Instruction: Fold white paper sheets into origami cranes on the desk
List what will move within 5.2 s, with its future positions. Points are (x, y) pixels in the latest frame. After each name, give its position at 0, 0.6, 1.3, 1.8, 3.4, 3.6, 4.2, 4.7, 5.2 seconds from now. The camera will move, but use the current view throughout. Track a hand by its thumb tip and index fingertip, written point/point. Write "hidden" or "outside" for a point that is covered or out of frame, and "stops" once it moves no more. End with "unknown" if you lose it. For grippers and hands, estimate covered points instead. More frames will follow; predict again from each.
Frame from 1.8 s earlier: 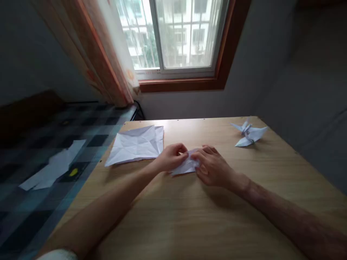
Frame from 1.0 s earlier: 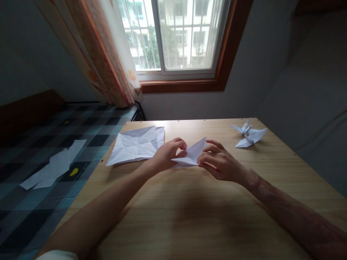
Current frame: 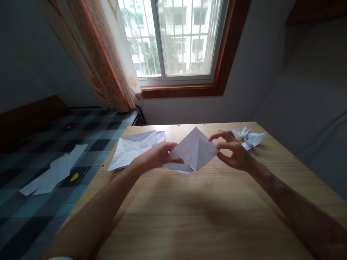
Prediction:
creased white paper sheet: (193, 152) (201, 150) (200, 152) (199, 153) (201, 162) (199, 163) (199, 166) (201, 170) (190, 173)
left hand: (185, 162)/(179, 158) (175, 131)/(181, 143) (189, 147)/(188, 154) (186, 144)/(186, 152) (187, 163)/(185, 159) (181, 158)/(182, 156) (193, 171)/(197, 159) (199, 195)/(199, 160) (169, 155)/(166, 151)
right hand: (216, 153)/(215, 156) (208, 147)/(209, 151) (210, 155)/(207, 153) (210, 149)/(206, 148) (217, 184)/(212, 188) (221, 186)/(216, 190) (201, 182)/(197, 155) (201, 160)/(202, 146) (200, 151)/(199, 146)

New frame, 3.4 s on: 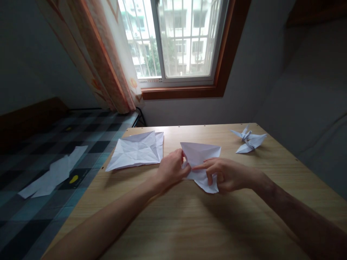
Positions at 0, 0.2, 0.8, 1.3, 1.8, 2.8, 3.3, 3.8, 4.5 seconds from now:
creased white paper sheet: (201, 163) (199, 164) (199, 168) (202, 171) (191, 174) (139, 148) (136, 155) stops
white origami crane: (252, 143) (252, 143) (252, 143) (252, 143) (252, 143) (252, 143) (257, 149) (207, 176) (202, 186)
left hand: (188, 164)/(185, 160) (181, 159)/(183, 157) (194, 172)/(197, 160) (200, 196)/(199, 161) (169, 156)/(166, 152) (143, 153)/(143, 145) (157, 164)/(155, 145) (201, 172)/(198, 171) (199, 175)/(197, 177)
right hand: (218, 185)/(212, 189) (221, 188)/(216, 191) (201, 184)/(198, 156) (201, 161)/(202, 147) (201, 152)/(199, 147) (258, 145)/(258, 140) (257, 147)/(256, 149) (207, 166)/(206, 168) (209, 170)/(205, 168)

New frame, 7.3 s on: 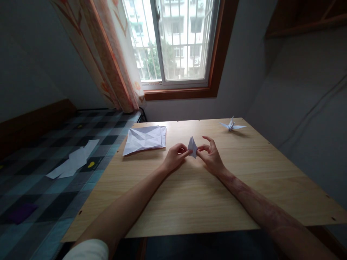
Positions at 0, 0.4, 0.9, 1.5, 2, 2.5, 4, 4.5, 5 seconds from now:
white origami crane: (192, 147) (191, 151) (193, 150) (192, 148) (192, 149) (188, 154) (195, 160) (194, 159) (188, 149)
left hand: (192, 151)/(187, 153) (194, 155)/(193, 152) (193, 153)/(191, 145) (192, 152)/(190, 145) (192, 150)/(192, 151) (187, 146)/(187, 147) (193, 156)/(194, 155) (192, 154)/(193, 154) (187, 145)/(184, 147)
right hand: (195, 152)/(201, 139) (192, 155)/(196, 155) (194, 152)/(195, 147) (194, 152)/(195, 143) (193, 154)/(194, 154) (192, 160)/(189, 155) (197, 151)/(194, 150) (198, 150)/(199, 155) (197, 151)/(197, 145)

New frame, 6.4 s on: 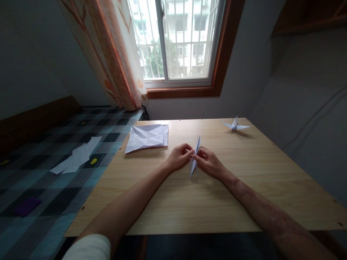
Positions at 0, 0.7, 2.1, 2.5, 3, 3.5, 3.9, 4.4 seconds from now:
left hand: (196, 151)/(192, 153) (196, 152)/(194, 153) (197, 155)/(192, 150) (195, 151)/(190, 147) (197, 153)/(194, 151) (194, 150)/(191, 148) (195, 155)/(191, 144) (195, 157)/(194, 154)
right hand: (194, 156)/(196, 159) (197, 154)/(197, 156) (196, 153)/(197, 148) (196, 153)/(196, 149) (199, 153)/(201, 152) (199, 150)/(200, 148) (197, 152)/(200, 151) (198, 156)/(203, 152)

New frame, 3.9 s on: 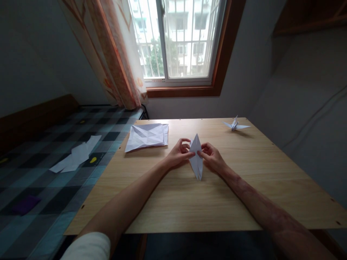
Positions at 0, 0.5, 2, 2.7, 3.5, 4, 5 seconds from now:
white origami crane: (196, 156) (197, 158) (192, 153) (194, 152) (193, 153) (196, 154) (196, 148)
left hand: (195, 154)/(191, 143) (195, 156)/(194, 153) (192, 145)/(190, 145) (193, 146)/(190, 150) (194, 148)/(191, 146) (198, 154)/(193, 144) (189, 146)/(184, 146)

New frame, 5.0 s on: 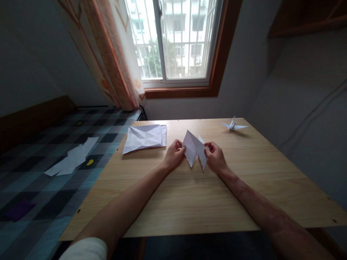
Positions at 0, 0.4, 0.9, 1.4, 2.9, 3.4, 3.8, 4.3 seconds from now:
white origami crane: (194, 149) (191, 148) (194, 153) (194, 153) (196, 145) (197, 146) (192, 140) (197, 138)
left hand: (188, 147)/(183, 148) (186, 149)/(182, 147) (187, 150)/(190, 148) (187, 150)/(190, 148) (187, 145)/(187, 143) (190, 151)/(187, 152) (188, 144)/(183, 145) (196, 157)/(189, 140)
right hand: (204, 147)/(204, 145) (199, 155)/(193, 151) (193, 156)/(199, 151) (201, 151)/(202, 150) (210, 142)/(209, 141) (208, 140)/(209, 144) (201, 147)/(202, 147) (197, 149)/(196, 152)

